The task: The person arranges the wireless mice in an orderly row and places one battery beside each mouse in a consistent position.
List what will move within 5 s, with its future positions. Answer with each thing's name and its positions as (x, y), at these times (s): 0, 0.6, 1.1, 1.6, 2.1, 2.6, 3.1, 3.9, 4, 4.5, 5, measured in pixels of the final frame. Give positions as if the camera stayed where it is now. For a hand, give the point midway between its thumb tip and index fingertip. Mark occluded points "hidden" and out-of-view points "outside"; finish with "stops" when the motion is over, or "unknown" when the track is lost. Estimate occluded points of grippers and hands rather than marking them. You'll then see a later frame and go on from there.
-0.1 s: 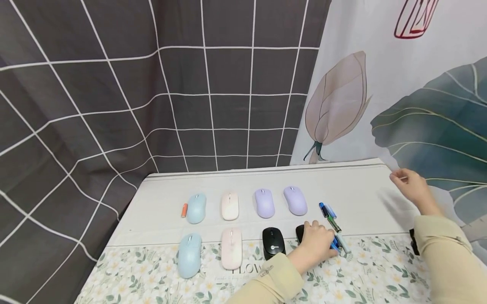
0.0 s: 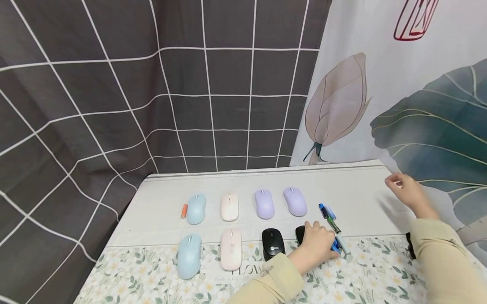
black and copper battery: hidden hidden hidden (328, 247) (317, 234) (302, 220) (272, 216) (233, 207) (228, 208) (215, 212) (209, 218)
left hand: (340, 253) (340, 251) (341, 252) (336, 251) (320, 240) (307, 225) (276, 218) (240, 209) (236, 210) (221, 216) (214, 222)
right hand: (393, 180) (383, 183) (379, 182) (361, 174) (337, 176) (314, 181) (299, 187) (281, 199) (278, 201) (256, 209) (229, 210)

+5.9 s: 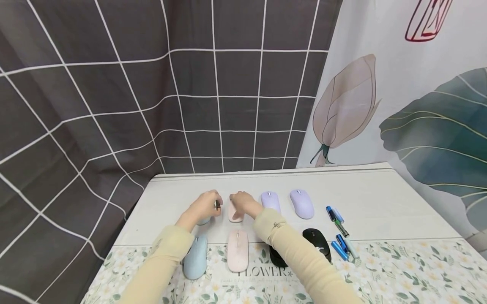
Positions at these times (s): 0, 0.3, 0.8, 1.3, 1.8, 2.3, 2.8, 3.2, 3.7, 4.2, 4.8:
black and copper battery: (217, 204) (220, 203) (226, 202) hidden hidden hidden hidden hidden hidden (227, 206) (227, 206)
left hand: (223, 210) (225, 207) (229, 208) (230, 209) (229, 209) (230, 210) (230, 209) (235, 199) (260, 198) (287, 217) (317, 240)
right hand: (235, 211) (235, 209) (235, 210) (235, 210) (235, 210) (233, 206) (239, 201) (254, 191) (287, 184) (329, 180) (365, 197)

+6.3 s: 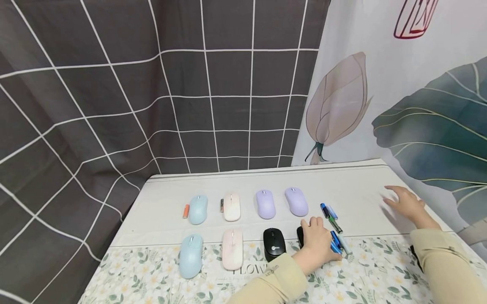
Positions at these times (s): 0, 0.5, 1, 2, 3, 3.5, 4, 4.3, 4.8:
bright blue battery: (336, 248) (335, 246) (336, 244) (311, 228) (261, 206) (248, 206) (244, 206) (244, 206) (250, 207)
left hand: (337, 253) (341, 251) (339, 249) (315, 233) (265, 211) (252, 208) (248, 207) (249, 207) (254, 209)
right hand: (390, 193) (390, 194) (384, 188) (357, 183) (312, 184) (284, 186) (268, 200) (265, 203) (266, 205)

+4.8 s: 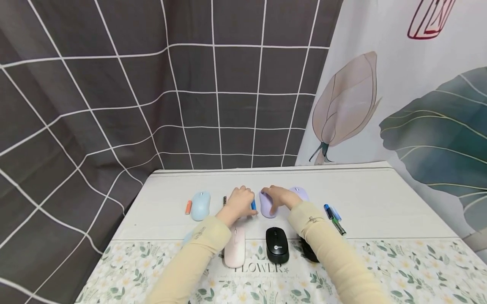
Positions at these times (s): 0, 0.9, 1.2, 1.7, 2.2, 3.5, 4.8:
left hand: (257, 208) (260, 204) (261, 204) (260, 205) (260, 203) (264, 190) (323, 211)
right hand: (269, 204) (269, 206) (269, 206) (269, 206) (270, 206) (275, 199) (346, 188)

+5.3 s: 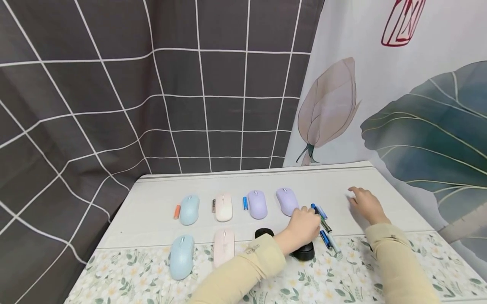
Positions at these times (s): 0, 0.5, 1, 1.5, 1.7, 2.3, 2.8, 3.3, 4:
dark blue and black battery: (326, 240) (326, 240) hidden hidden hidden hidden (310, 222) (290, 212) (277, 208)
left hand: (322, 228) (336, 243) (337, 244) (335, 244) (335, 242) (325, 229) (313, 225) (294, 217) (281, 211)
right hand: (355, 195) (361, 198) (360, 195) (355, 195) (354, 195) (347, 182) (324, 181) (294, 187) (284, 195)

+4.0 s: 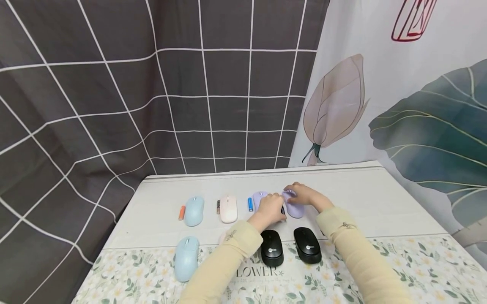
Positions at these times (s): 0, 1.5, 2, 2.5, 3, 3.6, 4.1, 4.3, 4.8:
left hand: (287, 213) (287, 205) (288, 204) (288, 202) (286, 199) (301, 200) (328, 224) (333, 233) (363, 257)
right hand: (290, 197) (294, 201) (294, 200) (294, 202) (300, 193) (328, 193) (350, 189) (362, 191) (382, 198)

